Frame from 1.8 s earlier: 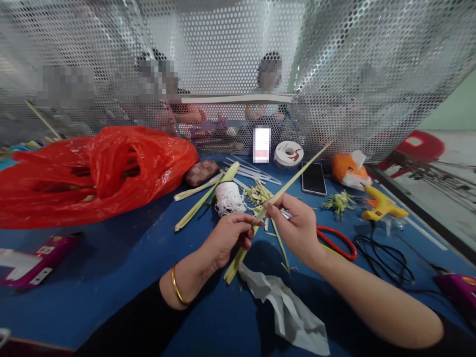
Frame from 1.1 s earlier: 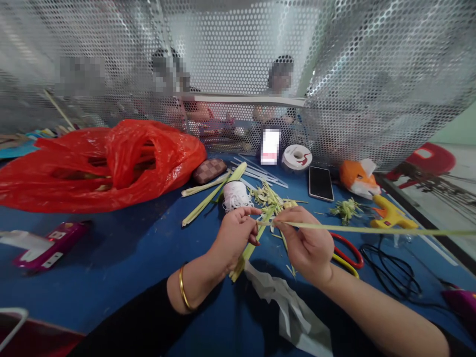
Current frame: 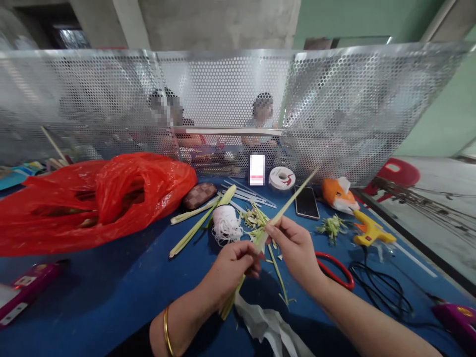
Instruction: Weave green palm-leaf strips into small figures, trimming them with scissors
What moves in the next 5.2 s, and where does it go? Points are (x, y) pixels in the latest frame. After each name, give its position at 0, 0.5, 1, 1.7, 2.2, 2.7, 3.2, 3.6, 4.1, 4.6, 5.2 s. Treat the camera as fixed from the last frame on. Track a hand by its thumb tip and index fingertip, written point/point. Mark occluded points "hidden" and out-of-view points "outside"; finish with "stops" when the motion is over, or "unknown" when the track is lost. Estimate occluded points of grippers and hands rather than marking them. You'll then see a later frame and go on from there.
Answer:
single pale green palm-leaf strip: (286, 207) (276, 226) (277, 251) (268, 237) (269, 233) (272, 236) (249, 227) (220, 272) outside (398, 354) (292, 275)
bunch of green palm-leaf strips: (236, 288) (236, 288) (236, 288) (236, 288) (236, 288) (236, 288) (236, 288) (236, 288) (236, 288) (236, 288) (247, 275)
scissors with red and yellow handles: (316, 259) (316, 259) (313, 260) (327, 251) (318, 264) (321, 268) (316, 255) (347, 288) stops
left hand: (260, 259)/(265, 260) (253, 251)/(277, 250) (267, 250)/(277, 246) (272, 229)/(271, 228) (279, 231)/(277, 233) (283, 239)/(281, 239) (263, 226)/(266, 223) (237, 275)/(242, 277) (259, 322)/(262, 288) (238, 262)/(243, 249) (238, 274)/(229, 277)
right hand: (267, 225)/(269, 235) (270, 226)/(277, 239) (323, 272)/(311, 256) (323, 263)/(310, 241) (308, 287)/(300, 251) (308, 282)/(299, 263) (319, 263)/(315, 247) (296, 288)/(284, 295) (291, 295)/(293, 309) (365, 293)/(371, 318) (293, 254)/(293, 266)

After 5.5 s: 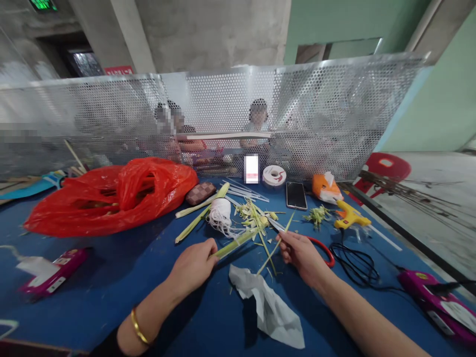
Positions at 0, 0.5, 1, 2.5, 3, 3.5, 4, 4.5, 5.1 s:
single pale green palm-leaf strip: (277, 245) (292, 229) (268, 229) (269, 238) (270, 238) hidden hidden hidden hidden
bunch of green palm-leaf strips: (235, 243) (219, 210) (260, 228) (263, 232) (264, 233) (265, 231) (270, 227) (284, 265) (277, 267)
left hand: (216, 257)/(217, 260) (212, 236)/(220, 234) (262, 245)/(262, 241) (263, 244)/(265, 248) (263, 244)/(263, 249) (262, 241)/(268, 252) (267, 249)/(270, 261) (216, 224)/(222, 219) (225, 225)/(222, 208)
right hand: (278, 230)/(278, 239) (296, 218)/(293, 225) (263, 227)/(269, 240) (266, 224)/(272, 232) (270, 224)/(272, 233) (270, 224)/(273, 233) (262, 232)/(264, 234) (280, 260)/(292, 262) (275, 254)/(286, 260)

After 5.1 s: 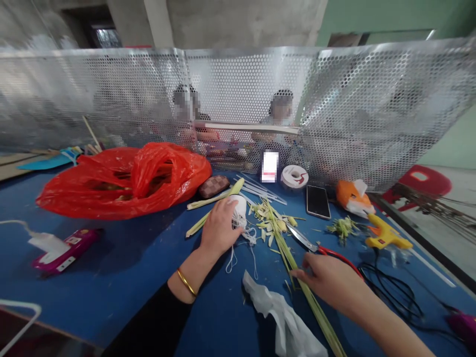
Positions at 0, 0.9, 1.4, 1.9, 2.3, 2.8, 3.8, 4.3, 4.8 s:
spool of white string: (237, 210) (246, 207) (232, 206) (231, 204) (225, 202) (216, 197) (212, 197) (214, 198) (221, 200)
left hand: (241, 225)/(239, 206) (226, 200)/(225, 201) (227, 196)/(230, 197) (223, 196)/(229, 194) (212, 194)/(220, 193) (200, 192)/(212, 190) (195, 192)/(207, 189) (196, 193)/(208, 191) (209, 194)/(212, 193)
right hand: (296, 266)/(308, 275) (251, 204)/(249, 202) (265, 196)/(258, 209) (255, 212)/(259, 218) (268, 202)/(270, 206) (270, 208)/(268, 204) (282, 193)/(287, 204) (307, 187)/(307, 192) (317, 180)/(312, 179)

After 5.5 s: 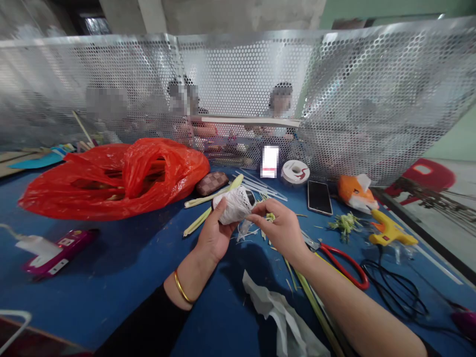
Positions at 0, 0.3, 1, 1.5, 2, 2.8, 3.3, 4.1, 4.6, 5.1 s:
spool of white string: (234, 206) (236, 207) (234, 207) (222, 200) (225, 203) (224, 204) (216, 198) (228, 206) (229, 208) (225, 215)
length of white string: hidden hidden (280, 188) (286, 185) (308, 166) (259, 222) (283, 195) (316, 181) (318, 183) (275, 202)
left hand: (227, 197)/(231, 194) (228, 199)/(229, 193) (225, 198)/(229, 195) (207, 194)/(222, 194) (218, 197)/(218, 194) (217, 197)/(219, 196) (206, 191)/(209, 190) (236, 204)/(220, 194) (230, 203)/(229, 191) (219, 194)/(218, 197)
right hand: (248, 214)/(252, 217) (258, 207)/(258, 214) (298, 185)/(306, 190) (315, 179)/(319, 179) (367, 165)/(358, 152) (266, 226)/(266, 224) (297, 192)/(306, 200) (346, 167)/(350, 177) (359, 162)/(361, 172) (320, 203)/(323, 198)

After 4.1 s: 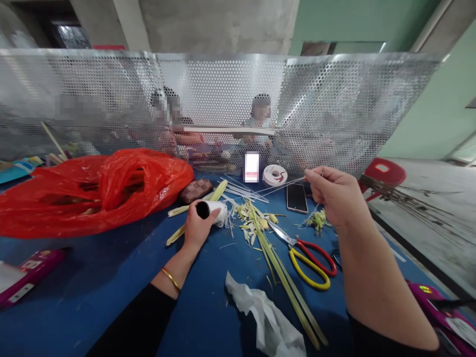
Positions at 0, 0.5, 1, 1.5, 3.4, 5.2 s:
spool of white string: (212, 212) (212, 214) (207, 224) stops
length of white string: (283, 184) (283, 186) (252, 205) (250, 187) (247, 227) (185, 308)
left hand: (218, 210)/(203, 201) (212, 209)/(211, 198) (201, 202)/(200, 204) (186, 196)/(183, 202) (164, 237)/(162, 234) (196, 230)/(192, 230)
right hand: (303, 171)/(308, 179) (311, 167)/(314, 175) (289, 203)/(292, 199) (304, 171)/(299, 179) (336, 183)/(336, 176) unknown

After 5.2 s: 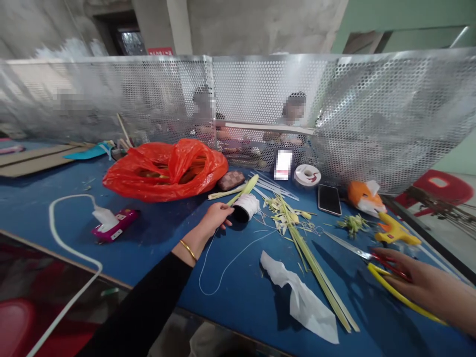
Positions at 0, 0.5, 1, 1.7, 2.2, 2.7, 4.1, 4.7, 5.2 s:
scissors with red and yellow handles: hidden (299, 229) (239, 221) (232, 216) (249, 218) (344, 242) (378, 243) stops
length of white string: (227, 268) (226, 269) (219, 282) (217, 284) (221, 271) (234, 261) (310, 216) (317, 207) (305, 218)
left hand: (236, 209)/(232, 209) (226, 198)/(222, 202) (224, 197)/(221, 202) (225, 198)/(222, 203) (217, 190)/(214, 197) (236, 201)/(235, 210) (299, 210)/(293, 218) (288, 201)/(286, 207) (306, 219)/(302, 225)

